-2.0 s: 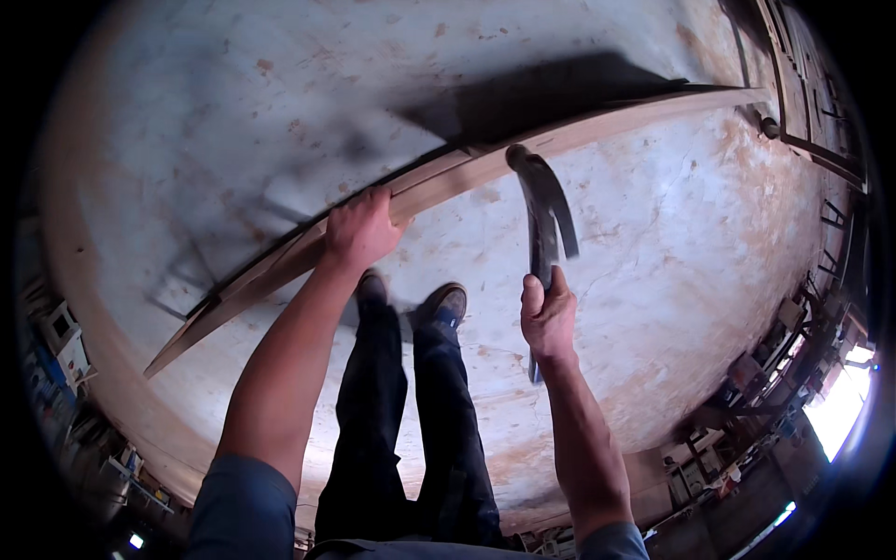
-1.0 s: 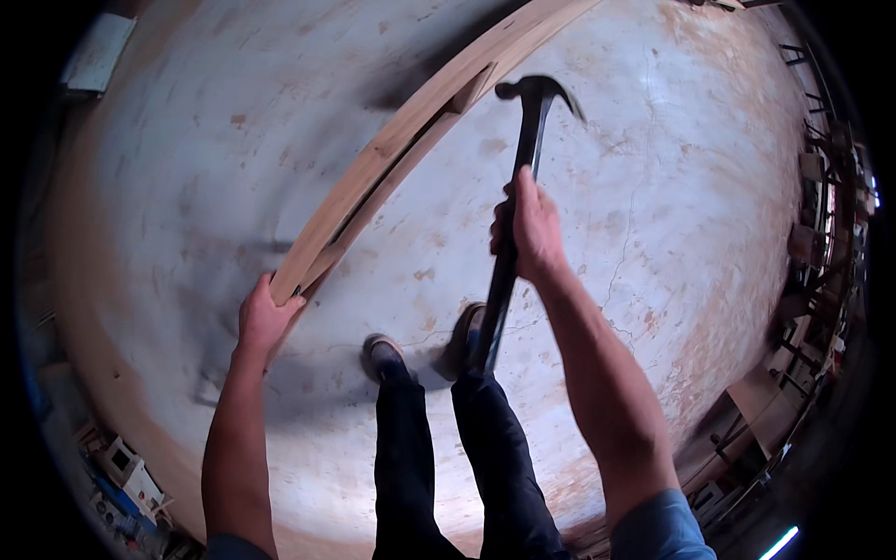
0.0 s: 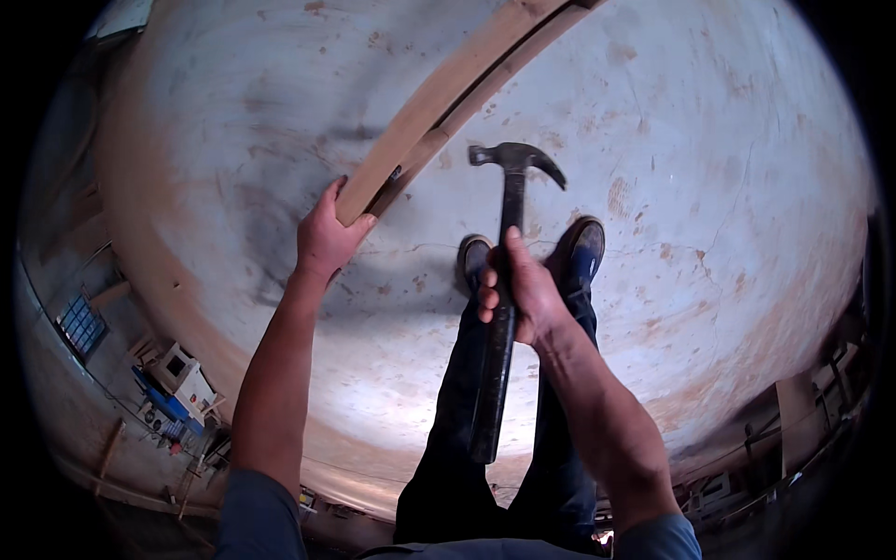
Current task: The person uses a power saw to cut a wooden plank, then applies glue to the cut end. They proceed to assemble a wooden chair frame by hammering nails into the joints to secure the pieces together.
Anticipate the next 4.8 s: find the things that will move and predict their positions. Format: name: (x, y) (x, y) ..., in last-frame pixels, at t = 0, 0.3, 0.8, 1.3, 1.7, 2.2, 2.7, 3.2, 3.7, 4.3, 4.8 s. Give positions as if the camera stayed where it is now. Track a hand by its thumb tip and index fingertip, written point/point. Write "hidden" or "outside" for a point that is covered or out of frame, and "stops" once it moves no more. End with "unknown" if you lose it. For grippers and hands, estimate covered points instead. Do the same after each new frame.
black claw hammer: (508, 252) (439, 278) (395, 288) (468, 287) (426, 275) (447, 264) (415, 340) (330, 373) (321, 367) (330, 361) (338, 380)
long wooden frame with panel: (511, 39) (494, 56) (461, 79) (494, 67) (499, 63) (409, 149) (365, 203) (329, 265) (319, 269) (319, 272) (297, 313)
left hand: (368, 217)/(340, 179) (358, 229)/(334, 212) (360, 223)/(334, 211) (370, 221)/(343, 208) (372, 220)/(348, 200) (296, 299)/(269, 268) (284, 331)/(270, 315) (290, 330)/(274, 313) (288, 324)/(271, 308) (291, 325)/(273, 311) (288, 336)/(270, 314)
right hand: (515, 225)/(496, 259) (451, 237)/(425, 265) (424, 240)/(394, 268) (449, 302)/(461, 306) (418, 293)/(453, 294) (420, 262)/(455, 270) (376, 318)/(406, 311) (326, 363)/(325, 367) (316, 354)/(317, 360) (318, 352)/(324, 356) (328, 374)/(334, 378)

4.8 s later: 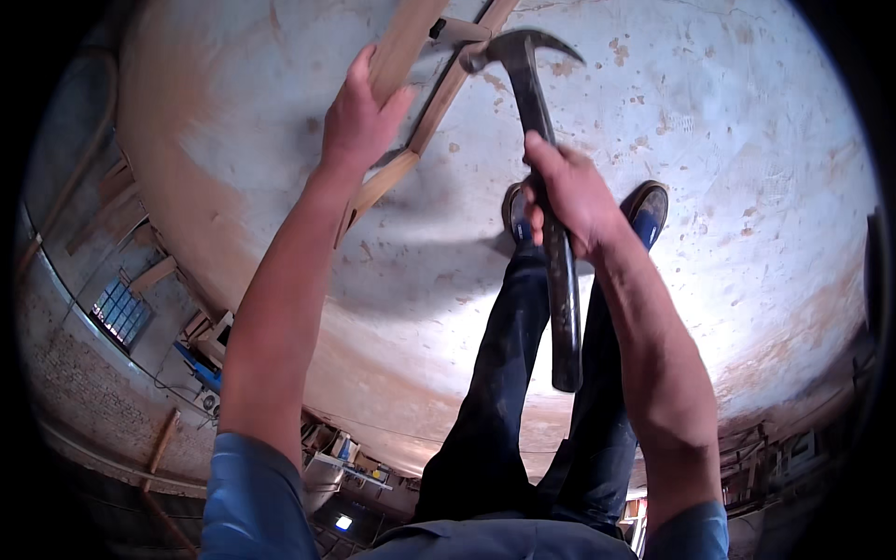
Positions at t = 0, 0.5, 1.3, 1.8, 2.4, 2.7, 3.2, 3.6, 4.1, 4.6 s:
black claw hammer: (547, 165) (449, 257) (415, 244) (414, 250) (412, 269) (431, 285) (448, 144) (464, 134) (428, 139) (464, 269)
long wooden frame with panel: (441, 35) (420, 71) (404, 104) (402, 109) (400, 116) (419, 68) outside outside outside (439, 51)
left hand: (411, 94)/(373, 56) (378, 167)/(352, 145) (375, 160)/(345, 146) (372, 155)/(345, 142) (373, 154)/(345, 146) (373, 154)/(346, 145) (388, 160)/(362, 144) (392, 159)/(366, 145) (391, 161)/(365, 148) (367, 143)/(375, 137)
right hand: (528, 139)/(529, 171) (434, 246)/(436, 265) (395, 234)/(409, 254) (393, 240)/(404, 259) (397, 248)/(397, 267) (416, 284)/(429, 295) (442, 170)/(484, 170) (443, 154)/(487, 166) (422, 169)/(473, 176) (450, 291)/(488, 284)

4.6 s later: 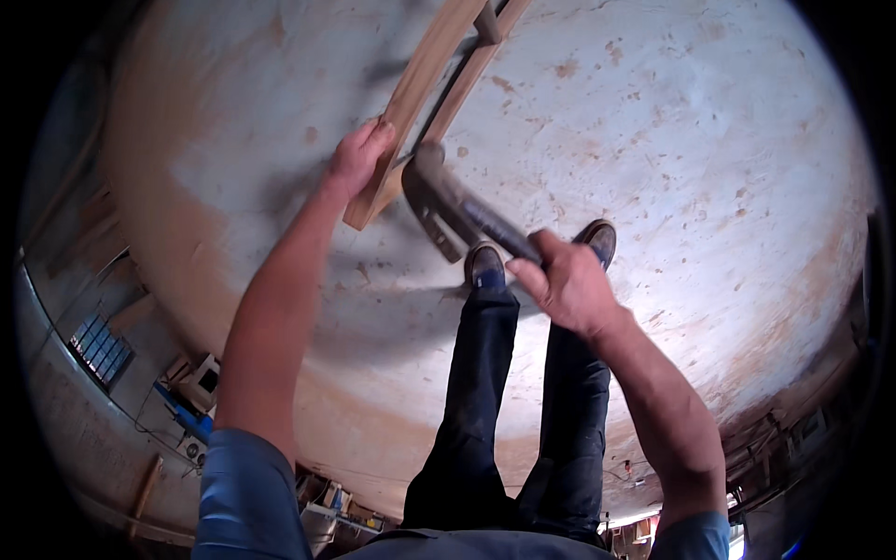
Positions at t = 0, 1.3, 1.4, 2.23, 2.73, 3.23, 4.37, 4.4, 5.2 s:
black claw hammer: (511, 241) (502, 254) (531, 205) (452, 46) (553, 94) (779, 67) hidden hidden hidden
long wooden frame with panel: (462, 39) outside outside outside outside hidden hidden hidden hidden
left hand: (386, 127)/(390, 127) (390, 126)/(378, 102) (409, 109)/(385, 79) (415, 99)/(382, 102) (418, 109)/(384, 106) outside outside outside outside
right hand: (501, 261)/(534, 260) (496, 272)/(525, 267) (524, 230)/(548, 227) (468, 57)/(511, 71) (555, 99)/(577, 135) (775, 59)/(783, 87) unknown

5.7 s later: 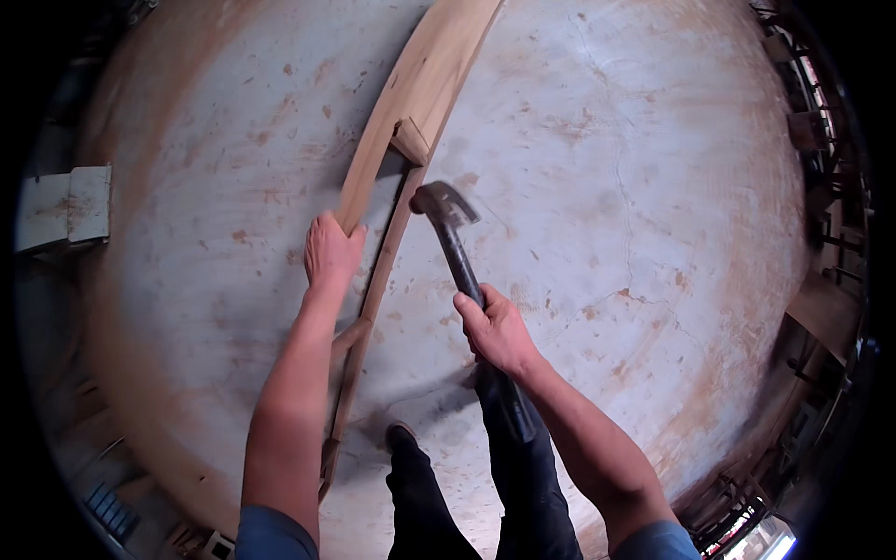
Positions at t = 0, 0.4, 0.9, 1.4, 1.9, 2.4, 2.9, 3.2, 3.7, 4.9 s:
black claw hammer: (470, 287) (434, 230) (401, 222) (440, 205) (431, 186) (413, 171) (499, 213) (545, 95) outside (526, 0)
long wooden frame with panel: (399, 175) (406, 160) (399, 157) (398, 154) (404, 156) (404, 156) (407, 148) (422, 112) (451, 63) (448, 63)
left hand: (359, 227)/(332, 221) (373, 200)/(344, 202) (371, 206)/(345, 213) (374, 205)/(346, 208) (380, 215)/(354, 211) (381, 217)/(358, 214) (386, 212)/(357, 207) (431, 81)/(405, 72) (459, 63)/(428, 54) (446, 75)/(417, 64)
right hand: (458, 295)/(469, 313) (451, 194)/(427, 216) (423, 184)/(396, 202) (436, 183)/(427, 213) (430, 201)/(461, 206) (417, 186)/(451, 189) (499, 215)/(527, 237) (547, 97)/(566, 120) outside/(540, 13) outside/(546, 20)

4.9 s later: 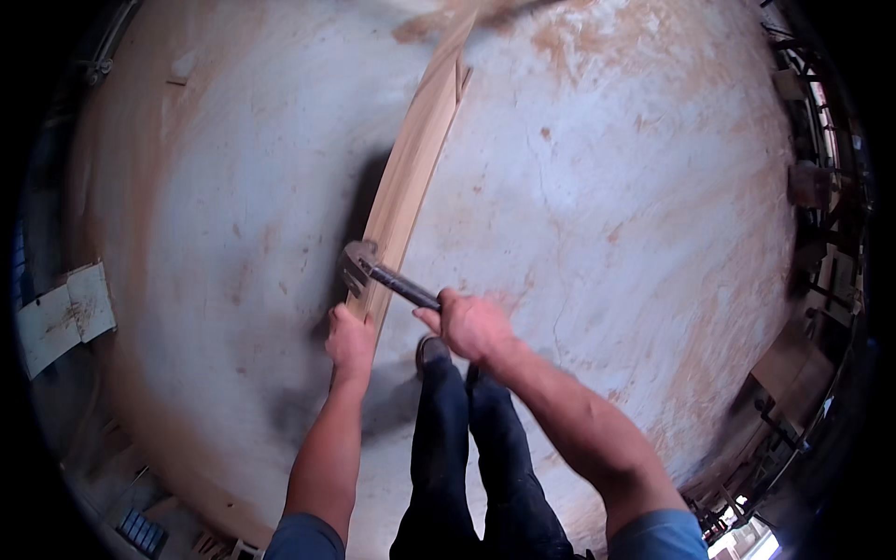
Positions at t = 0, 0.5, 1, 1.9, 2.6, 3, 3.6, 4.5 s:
black claw hammer: (423, 298) (490, 189) (484, 83) (486, 107) (410, 305) (418, 289) (397, 405) (420, 424)
long wooden frame with panel: (370, 294) (393, 233) (395, 212) (366, 287) (356, 327) (355, 317) (355, 357) (346, 421)
left hand: (368, 316)/(341, 305) (396, 195)/(361, 165) (390, 198)/(366, 177) (368, 278)/(319, 251) (350, 338)/(328, 336) (358, 339)/(327, 325) (345, 438)/(324, 434) (348, 458)/(316, 451)
right hand: (417, 315)/(447, 315) (491, 206)/(510, 217) (478, 88)/(498, 107) (473, 113)/(500, 136) (402, 317)/(437, 310) (414, 305)/(449, 303) (393, 416)/(420, 407) (407, 430)/(434, 427)

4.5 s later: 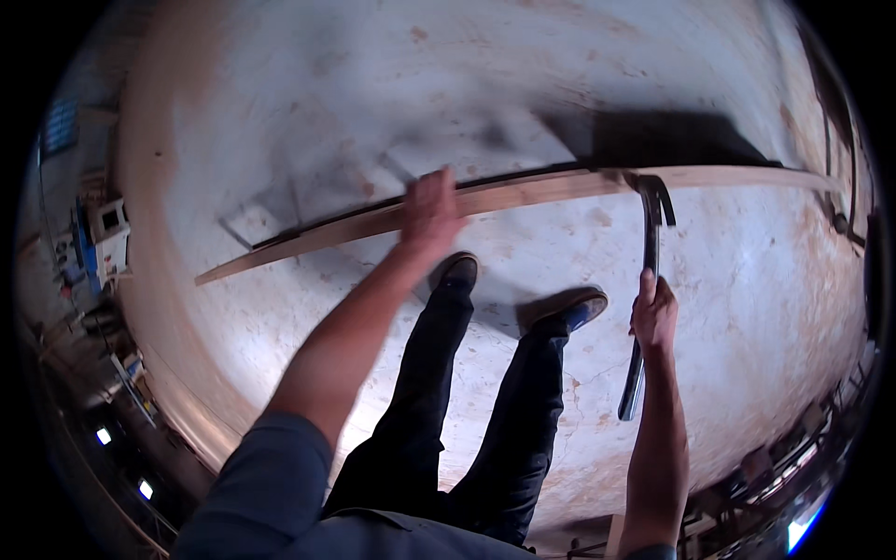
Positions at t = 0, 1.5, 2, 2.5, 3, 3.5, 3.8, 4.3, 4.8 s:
black claw hammer: (648, 280) (428, 289) (602, 373) (579, 366) (496, 332) (539, 391) (549, 427) (563, 466) (590, 477)
long wooden frame with panel: (539, 189) (520, 195) (574, 171) (610, 181) (617, 198) (622, 242) (626, 261) (672, 297) (728, 332)
left hand: (457, 219)/(441, 169) (314, 249)/(305, 240) (471, 209)/(467, 164) (444, 245)/(435, 211) (195, 545)/(168, 406) (207, 384)/(233, 314) (194, 351)/(224, 304) (179, 308)/(222, 262) (210, 275)/(253, 223)
right hand: (639, 272)/(635, 296) (416, 303)/(447, 302) (578, 373)/(580, 385) (599, 343)/(586, 345) (542, 303)/(519, 274) (594, 363)/(575, 337) (608, 392)/(588, 369) (632, 436)/(612, 410) (646, 458)/(637, 434)

